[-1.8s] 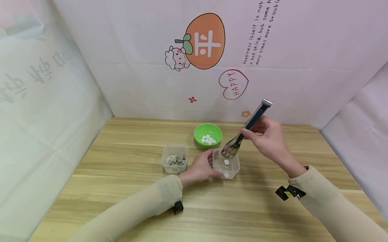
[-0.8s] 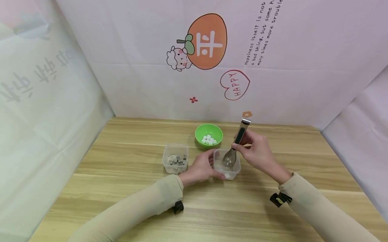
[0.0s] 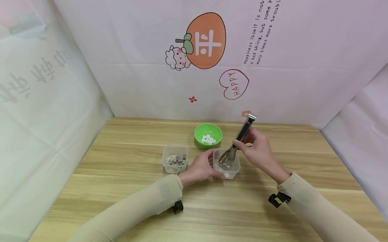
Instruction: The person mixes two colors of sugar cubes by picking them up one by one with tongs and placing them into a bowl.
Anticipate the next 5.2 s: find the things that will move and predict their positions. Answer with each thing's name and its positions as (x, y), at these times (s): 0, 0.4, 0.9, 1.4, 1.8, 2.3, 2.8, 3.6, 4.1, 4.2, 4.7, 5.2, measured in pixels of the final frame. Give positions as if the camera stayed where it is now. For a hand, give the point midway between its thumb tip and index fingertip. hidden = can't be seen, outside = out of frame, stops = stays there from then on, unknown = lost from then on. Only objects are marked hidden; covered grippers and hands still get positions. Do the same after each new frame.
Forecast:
metal tongs with dark teal grip: (238, 141) (235, 141) (243, 136) (252, 123) (246, 113) (233, 107) (228, 109) (250, 124) (241, 140) (237, 142) (232, 143) (233, 141)
right hand: (240, 140) (237, 140) (244, 135) (253, 121) (248, 109) (234, 105) (229, 107) (250, 123) (240, 140) (238, 142) (233, 145) (233, 141)

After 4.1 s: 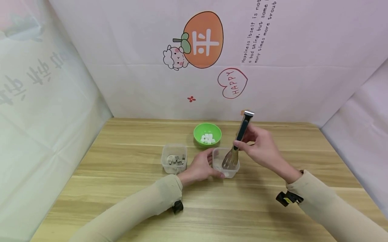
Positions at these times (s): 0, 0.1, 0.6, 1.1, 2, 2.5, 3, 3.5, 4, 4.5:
metal tongs with dark teal grip: (239, 139) (236, 141) (231, 142) (232, 140) (234, 140) (234, 141) (243, 136) (250, 120) (234, 112) (224, 110)
right hand: (239, 139) (236, 142) (232, 145) (232, 140) (236, 140) (237, 140) (246, 135) (252, 119) (235, 110) (225, 108)

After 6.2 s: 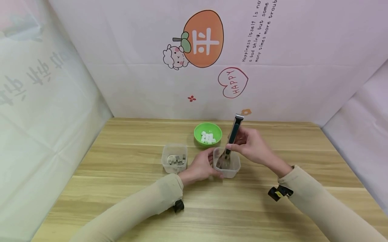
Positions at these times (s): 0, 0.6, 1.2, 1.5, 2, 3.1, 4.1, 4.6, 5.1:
metal tongs with dark teal grip: (231, 142) (234, 140) (236, 140) (235, 140) (236, 140) (247, 117) (222, 110) (221, 111) (244, 114)
right hand: (232, 144) (236, 139) (238, 140) (237, 142) (238, 140) (249, 114) (224, 108) (225, 108) (245, 111)

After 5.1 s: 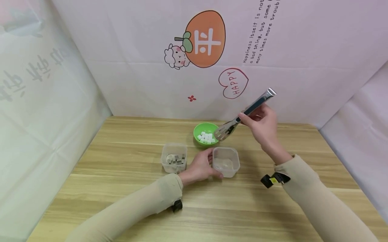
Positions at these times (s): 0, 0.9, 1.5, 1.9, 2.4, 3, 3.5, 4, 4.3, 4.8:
metal tongs with dark teal grip: (245, 115) (275, 139) (283, 162) (283, 170) (287, 178) (293, 185) (295, 188) (294, 189) stops
clear square plastic container: (226, 162) (226, 162) (229, 162) (231, 161) (234, 160) (241, 159) (245, 159) (249, 159) stops
left hand: (224, 162) (222, 161) (225, 161) (228, 160) (231, 159) (238, 159) (242, 160) (245, 160) stops
right hand: (246, 112) (275, 136) (283, 159) (284, 167) (288, 175) (293, 180) (295, 183) (294, 185) (294, 186) (291, 187)

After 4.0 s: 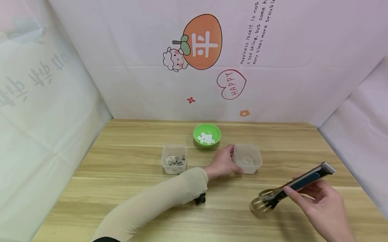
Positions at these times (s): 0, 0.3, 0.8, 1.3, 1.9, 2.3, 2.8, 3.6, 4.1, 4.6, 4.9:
metal tongs with dark teal grip: (292, 188) (291, 188) (290, 188) (287, 187) (283, 184) (281, 183) (280, 182) (274, 179) (270, 179) stops
left hand: (245, 160) (246, 160) (247, 160) (244, 153) (217, 158) (192, 159) (169, 158) (172, 159) (175, 158) (178, 159) (180, 158)
right hand: (293, 183) (292, 184) (290, 185) (287, 182) (283, 180) (282, 179) (281, 177) (275, 174) (271, 175) stops

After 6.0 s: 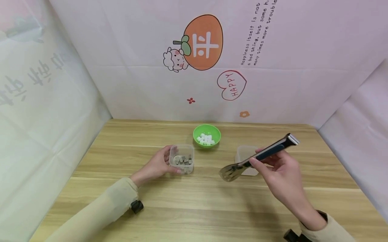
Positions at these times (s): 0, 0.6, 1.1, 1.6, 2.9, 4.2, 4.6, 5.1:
metal tongs with dark teal grip: (259, 158) (220, 134) (201, 136) (196, 139) (196, 138) (205, 130) (208, 128) (209, 127)
right hand: (256, 155) (220, 133) (201, 135) (196, 138) (197, 136) (207, 128) (211, 126) (212, 126)

